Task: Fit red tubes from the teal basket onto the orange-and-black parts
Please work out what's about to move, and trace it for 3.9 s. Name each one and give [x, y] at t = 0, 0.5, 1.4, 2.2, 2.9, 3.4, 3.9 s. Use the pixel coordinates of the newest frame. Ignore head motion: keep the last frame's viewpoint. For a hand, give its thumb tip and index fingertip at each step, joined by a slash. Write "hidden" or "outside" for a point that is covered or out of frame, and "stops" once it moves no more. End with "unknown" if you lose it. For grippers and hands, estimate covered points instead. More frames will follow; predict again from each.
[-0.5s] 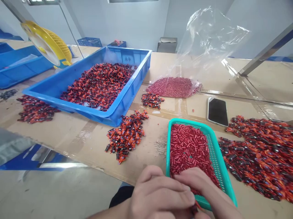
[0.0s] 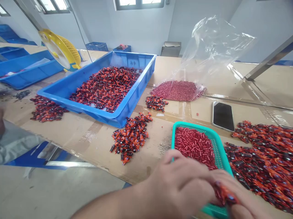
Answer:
orange-and-black part: hidden hidden [176, 164] [193, 193] hidden hidden hidden
left hand: [201, 184]/[209, 186] [163, 122]/[161, 115] [181, 169]/[178, 164] [186, 186]/[189, 205] [166, 124]/[168, 124] [155, 121]/[156, 116] [154, 119]/[155, 114]

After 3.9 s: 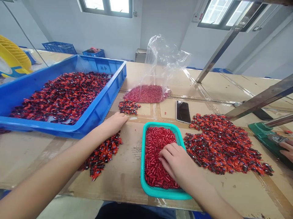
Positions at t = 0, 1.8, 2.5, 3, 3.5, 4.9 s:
orange-and-black part: hidden hidden hidden hidden [125, 164] [140, 192]
left hand: [128, 125]/[129, 120] [153, 205]/[162, 199] [131, 157]/[133, 156] [124, 143]/[127, 146] [130, 147]/[128, 159] [140, 190]/[141, 190]

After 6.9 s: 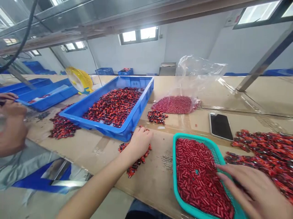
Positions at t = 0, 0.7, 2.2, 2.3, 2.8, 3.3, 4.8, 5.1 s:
orange-and-black part: hidden hidden hidden hidden [157, 140] [180, 174] outside [208, 208]
left hand: [153, 140]/[152, 134] [179, 178]/[176, 172] [157, 148]/[163, 148] [150, 141]/[155, 143] [159, 141]/[160, 141] [178, 175]/[178, 169] outside/[215, 215] [205, 207]/[198, 211]
right hand: [224, 181]/[217, 170] [202, 171]/[200, 176] unknown

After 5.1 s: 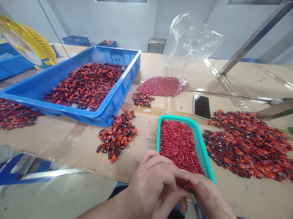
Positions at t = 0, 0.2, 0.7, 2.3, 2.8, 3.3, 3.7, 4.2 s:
large heap of orange-and-black parts: [247, 144] [247, 144] [247, 144] [270, 135] [276, 139] [278, 148] [255, 141] [255, 141]
left hand: [185, 186]/[179, 195] [178, 186]/[177, 202] [188, 187]/[175, 206] unknown
right hand: [190, 187]/[174, 175] [187, 188]/[184, 212] [193, 185]/[188, 211] [209, 135]/[212, 128] [221, 135]/[225, 127] [213, 132]/[215, 126] [177, 153]/[172, 148] [177, 149]/[177, 155]

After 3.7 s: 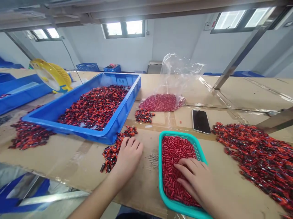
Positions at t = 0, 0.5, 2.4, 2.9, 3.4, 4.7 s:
orange-and-black part: hidden [147, 154] outside outside hidden [218, 162]
left hand: [137, 147]/[142, 148] [146, 155]/[150, 154] outside/[150, 207] outside/[163, 212] [132, 156]/[132, 159] [166, 205]/outside
right hand: [180, 171]/[176, 166] [181, 167]/[182, 174] unknown

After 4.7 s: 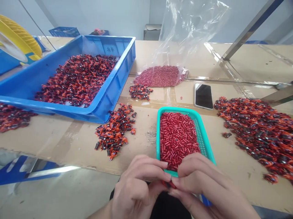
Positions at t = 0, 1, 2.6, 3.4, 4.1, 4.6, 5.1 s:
orange-and-black part: [168, 184] [202, 166] hidden hidden hidden hidden hidden
orange-and-black part: hidden hidden [129, 157] [135, 164] hidden hidden hidden
left hand: [164, 180]/[149, 211] [158, 166]/[155, 164] [126, 141]/[130, 144] [134, 161]/[139, 161] [152, 187]/[161, 197] [166, 204]/[179, 212] [129, 130]/[137, 131]
right hand: [175, 183]/[184, 196] [195, 172]/[182, 160] [193, 151]/[188, 142] [183, 144]/[181, 147] [156, 191]/[163, 202] unknown

